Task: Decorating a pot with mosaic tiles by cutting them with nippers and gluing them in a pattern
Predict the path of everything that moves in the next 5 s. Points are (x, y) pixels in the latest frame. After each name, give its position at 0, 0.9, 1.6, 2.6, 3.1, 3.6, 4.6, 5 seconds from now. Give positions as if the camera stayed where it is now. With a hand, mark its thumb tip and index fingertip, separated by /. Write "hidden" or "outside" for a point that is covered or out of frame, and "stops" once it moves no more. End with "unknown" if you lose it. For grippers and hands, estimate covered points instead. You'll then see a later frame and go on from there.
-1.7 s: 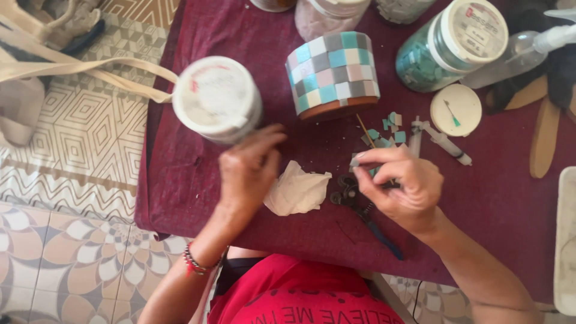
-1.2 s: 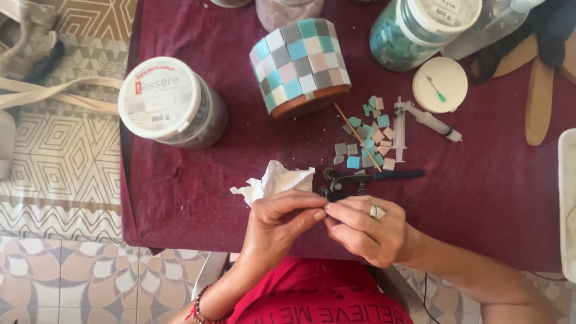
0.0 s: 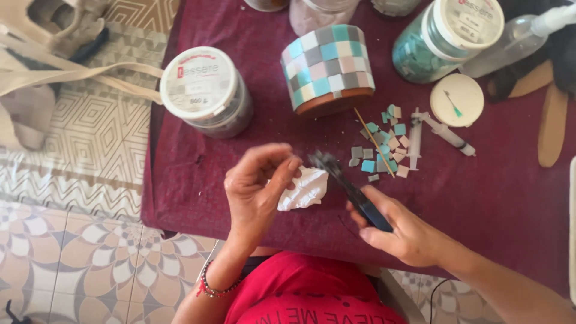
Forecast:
tile nippers with dark blue handles: (353, 192) (331, 171) (334, 174) (335, 172) (341, 188) (335, 190) stops
small gray mosaic tile piece: (295, 157) (293, 144) (301, 144) (301, 144) (299, 152) (313, 107) (323, 91) (327, 90)
left hand: (293, 163)/(290, 151) (293, 149)/(287, 142) (298, 149)/(296, 142) (300, 148)/(296, 142) (297, 148)/(294, 153) (309, 111)/(312, 102) (320, 92)/(317, 90) (324, 97)/(323, 88)
right hand: (359, 232)/(357, 218) (349, 226)/(324, 210) (347, 227)/(331, 213) (342, 221)/(340, 214) (353, 221)/(359, 176) (340, 203)/(346, 165) (349, 96)/(356, 75) (352, 94)/(356, 75)

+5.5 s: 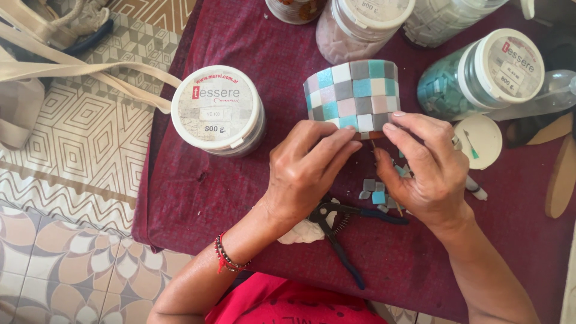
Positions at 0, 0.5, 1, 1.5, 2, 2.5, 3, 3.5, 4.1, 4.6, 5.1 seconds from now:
left hand: (354, 141)/(351, 127) (342, 148)/(354, 139) (351, 144)/(350, 135) (346, 144)/(342, 137) (345, 141)/(348, 132) (346, 140)/(348, 133) (349, 142)/(346, 127) (343, 150)/(350, 136) (347, 145)/(345, 131) stops
right hand: (380, 141)/(389, 125) (380, 140)/(388, 125) (380, 142)/(387, 127) (375, 144)/(383, 130) (374, 144)/(373, 133) (374, 143)/(370, 132) (371, 144)/(374, 132) (369, 146)/(377, 131) (376, 147)/(404, 123) (375, 147)/(396, 123) (373, 148)/(393, 125)

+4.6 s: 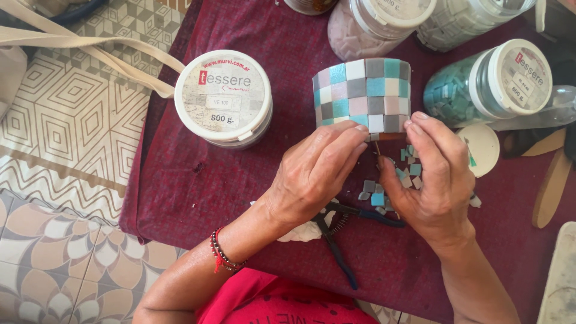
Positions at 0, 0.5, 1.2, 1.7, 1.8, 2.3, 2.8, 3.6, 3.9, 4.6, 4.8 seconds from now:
plastic glue syringe: (474, 200) (474, 200) (474, 200) (474, 200) (474, 200) (474, 200) (474, 200) (461, 179) (565, 193) (431, 168) (428, 164)
left hand: (360, 147)/(362, 131) (362, 145)/(361, 129) (362, 144)/(361, 128) (363, 146)/(362, 128) (363, 146)/(362, 128) (357, 150)/(369, 133) (372, 153)/(384, 134) (359, 214)/(373, 202) (360, 208)/(369, 203) (347, 207)/(343, 209) (345, 204)/(340, 209)
right hand: (386, 150)/(413, 127) (385, 151)/(410, 128) (384, 149)/(409, 129) (386, 150)/(412, 127) (386, 150)/(412, 127) (388, 150)/(411, 127) (422, 144)/(435, 121) (463, 201)/(472, 178) (516, 195)/outside (515, 152)/(440, 160) (506, 151)/(438, 153)

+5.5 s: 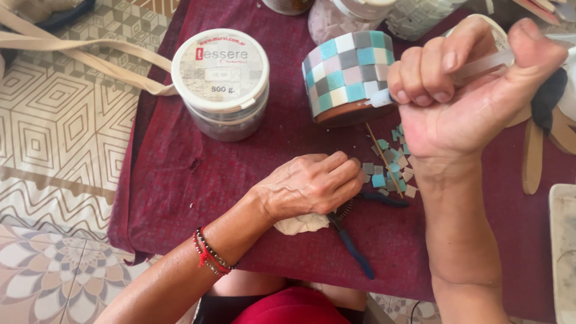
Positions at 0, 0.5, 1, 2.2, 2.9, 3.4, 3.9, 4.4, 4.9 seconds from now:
plastic glue syringe: (450, 77) (479, 72) (490, 69) (460, 177) (478, 162) stops
small gray mosaic tile piece: hidden hidden hidden (368, 152) (366, 145) (388, 104) (378, 101) stops
left hand: (356, 172)/(354, 177) (359, 172)/(362, 172) (363, 171)/(363, 170) (362, 155)/(360, 122) (358, 155)/(361, 129) (358, 143)/(362, 125) (356, 140)/(360, 125) (354, 145)/(356, 133) (351, 145)/(355, 133)
right hand: (522, 31)/(453, 72) (538, 24)/(465, 71) (542, 23)/(473, 70) (437, 167)/(455, 160) (375, 149)/(364, 151) (391, 102)/(390, 104) (386, 101)/(380, 103) (398, 107)/(399, 101) (387, 106)/(378, 97)

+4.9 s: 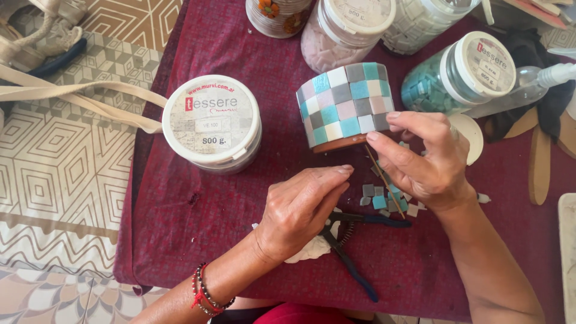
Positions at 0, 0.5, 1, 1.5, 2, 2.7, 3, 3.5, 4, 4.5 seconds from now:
left hand: (344, 185)/(347, 175) (338, 179)/(344, 171) (331, 173)/(338, 164) (326, 168)/(329, 143) (327, 169)/(330, 145) (326, 169)/(329, 146) (327, 168)/(329, 145) (327, 169)/(329, 146) (326, 169)/(328, 146) (333, 172)/(331, 147)
right hand: (379, 142)/(370, 135) (389, 135)/(392, 130) (374, 141)/(370, 136) (379, 137)/(365, 135) (382, 133)/(378, 130) (365, 138)/(368, 134) (362, 139)/(363, 135) (368, 147)/(378, 127) (368, 141)/(370, 134) (366, 153)/(384, 125)

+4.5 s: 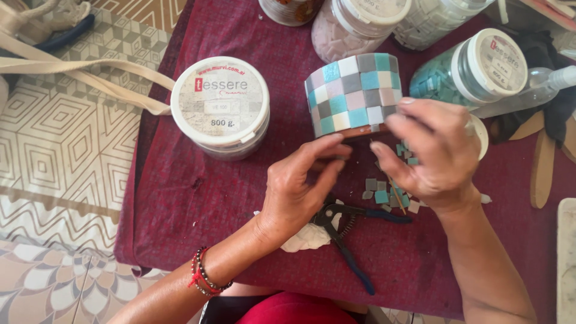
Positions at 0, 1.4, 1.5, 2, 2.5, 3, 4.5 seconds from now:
small gray mosaic tile piece: hidden (363, 176) (364, 176) (365, 179) (366, 182) (363, 155) (380, 131)
left hand: (339, 162)/(339, 137) (350, 183)/(364, 174) (353, 180)/(365, 178) (347, 186)/(370, 169) (358, 187)/(369, 179) (361, 162)/(360, 155) (367, 135)/(377, 134)
right hand: (374, 144)/(394, 116) (358, 191)/(390, 191) (349, 187)/(379, 193) (374, 169)/(356, 186) (368, 181)/(365, 180) (387, 161)/(392, 151) (384, 138)/(386, 128)

